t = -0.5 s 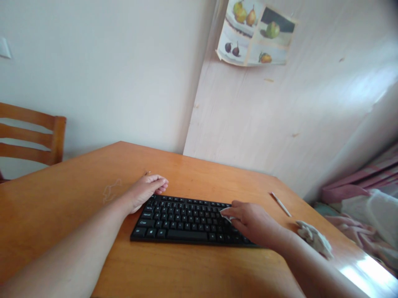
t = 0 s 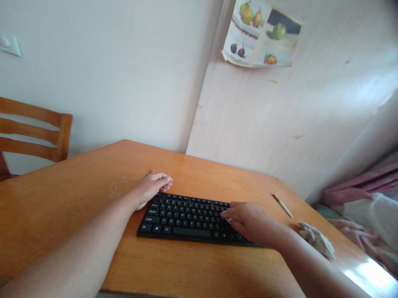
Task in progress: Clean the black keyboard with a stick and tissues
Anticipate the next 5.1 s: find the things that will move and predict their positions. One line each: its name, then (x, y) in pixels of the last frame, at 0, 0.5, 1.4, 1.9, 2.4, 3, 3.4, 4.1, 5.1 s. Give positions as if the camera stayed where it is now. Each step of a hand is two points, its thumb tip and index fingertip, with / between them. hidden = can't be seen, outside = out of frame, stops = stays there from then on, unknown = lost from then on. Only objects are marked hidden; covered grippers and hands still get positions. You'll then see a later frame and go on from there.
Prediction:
white tissue: (228, 219) (223, 218) (216, 217) (212, 217) (207, 217) (201, 216) (201, 214) (192, 212) (182, 212)
right hand: (233, 221)/(226, 225) (227, 221)/(219, 222) (221, 219)/(214, 221) (215, 220)/(209, 223) (209, 219)/(201, 221) (204, 217)/(197, 220) (201, 215)/(197, 219) (193, 214)/(187, 216) (184, 213)/(180, 217)

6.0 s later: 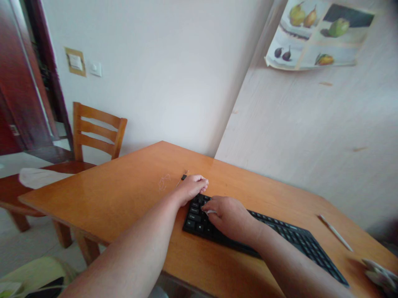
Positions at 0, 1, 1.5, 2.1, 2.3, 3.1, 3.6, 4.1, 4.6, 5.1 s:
white tissue: (210, 212) (203, 207) (203, 214) (215, 209) (207, 214) (215, 212) (216, 219) (222, 219) (221, 218) (227, 220)
right hand: (211, 213)/(206, 218) (206, 209)/(199, 215) (206, 215)/(198, 220) (216, 209)/(207, 209) (212, 215)/(204, 218) (217, 214)/(209, 216) (219, 221)/(209, 223) (224, 220)/(215, 224) (224, 218)/(216, 222) (231, 221)/(221, 224)

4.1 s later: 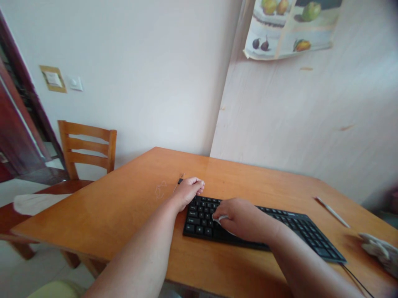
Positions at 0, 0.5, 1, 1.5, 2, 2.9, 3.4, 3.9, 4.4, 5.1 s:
white tissue: (221, 219) (219, 218) (226, 219) (235, 220) (234, 224) (240, 223) (247, 225) (252, 232) (260, 242) (271, 246)
left hand: (204, 183)/(204, 188) (204, 183)/(204, 187) (204, 182)/(204, 187) (204, 183)/(204, 188) (205, 182)/(204, 187) (206, 182)/(204, 187) (205, 182)/(204, 187) (200, 180)/(198, 184) (193, 207)/(186, 203) (209, 233)/(189, 206)
right hand: (223, 220)/(215, 224) (223, 218)/(216, 223) (230, 219)/(221, 224) (235, 216)/(226, 221) (237, 220)/(228, 226) (241, 223)/(234, 229) (249, 224)/(241, 230) (249, 224)/(237, 226) (247, 223)/(237, 226) (253, 227)/(242, 225)

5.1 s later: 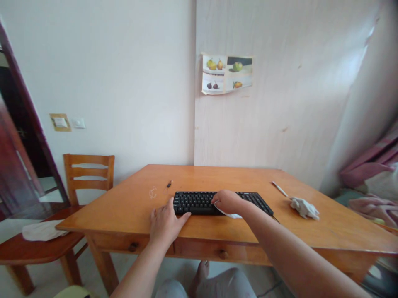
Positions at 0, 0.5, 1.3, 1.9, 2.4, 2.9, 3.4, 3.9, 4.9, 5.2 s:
white tissue: (229, 214) (227, 213) (227, 215) (235, 215) (233, 214) (231, 214) (232, 216) (238, 215) (235, 214) (238, 207)
left hand: (187, 213)/(174, 198) (186, 213)/(176, 202) stops
right hand: (217, 204)/(211, 206) (217, 204)/(212, 206) (217, 204)/(212, 206) (222, 204)/(218, 207) (221, 203)/(217, 205) (220, 203)/(217, 206) (220, 204)/(216, 205) (226, 203)/(221, 205) (223, 203)/(221, 205) (228, 195)/(223, 193)

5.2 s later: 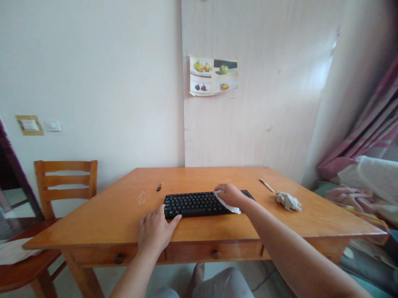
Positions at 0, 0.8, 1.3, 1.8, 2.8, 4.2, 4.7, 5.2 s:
white tissue: (229, 206) (233, 215) (234, 217) (243, 217) (238, 222) (229, 223) (219, 212) (192, 204)
left hand: (177, 215)/(166, 208) (177, 215)/(165, 208) (176, 214)/(165, 208) (177, 214)/(164, 207) (177, 214)/(164, 206) (178, 215)/(166, 207) (175, 210)/(169, 201) (193, 205)/(190, 201)
right hand: (219, 194)/(215, 193) (222, 202)/(217, 204) (223, 203)/(219, 206) (231, 200)/(227, 203) (226, 206)/(221, 207) (219, 207)/(214, 207) (213, 199)/(212, 200) (193, 219)/(188, 214)

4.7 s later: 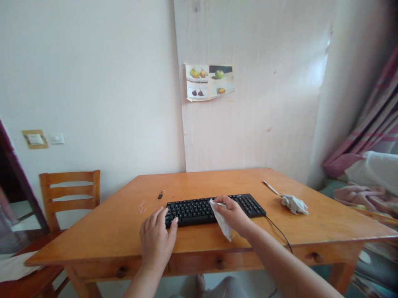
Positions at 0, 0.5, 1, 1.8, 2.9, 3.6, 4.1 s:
white tissue: (221, 219) (193, 212) (198, 221) (199, 220) (208, 215) (211, 213) (212, 211)
left hand: (176, 219)/(170, 209) (194, 213)/(192, 208) (194, 215)/(193, 210) (203, 213)/(195, 206) (210, 214)/(213, 216) (212, 214)/(213, 217) (213, 211)/(217, 211)
right hand: (214, 205)/(214, 206) (194, 227)/(190, 222) (201, 236)/(194, 223) (237, 208)/(231, 206) (234, 211)/(230, 214) stops

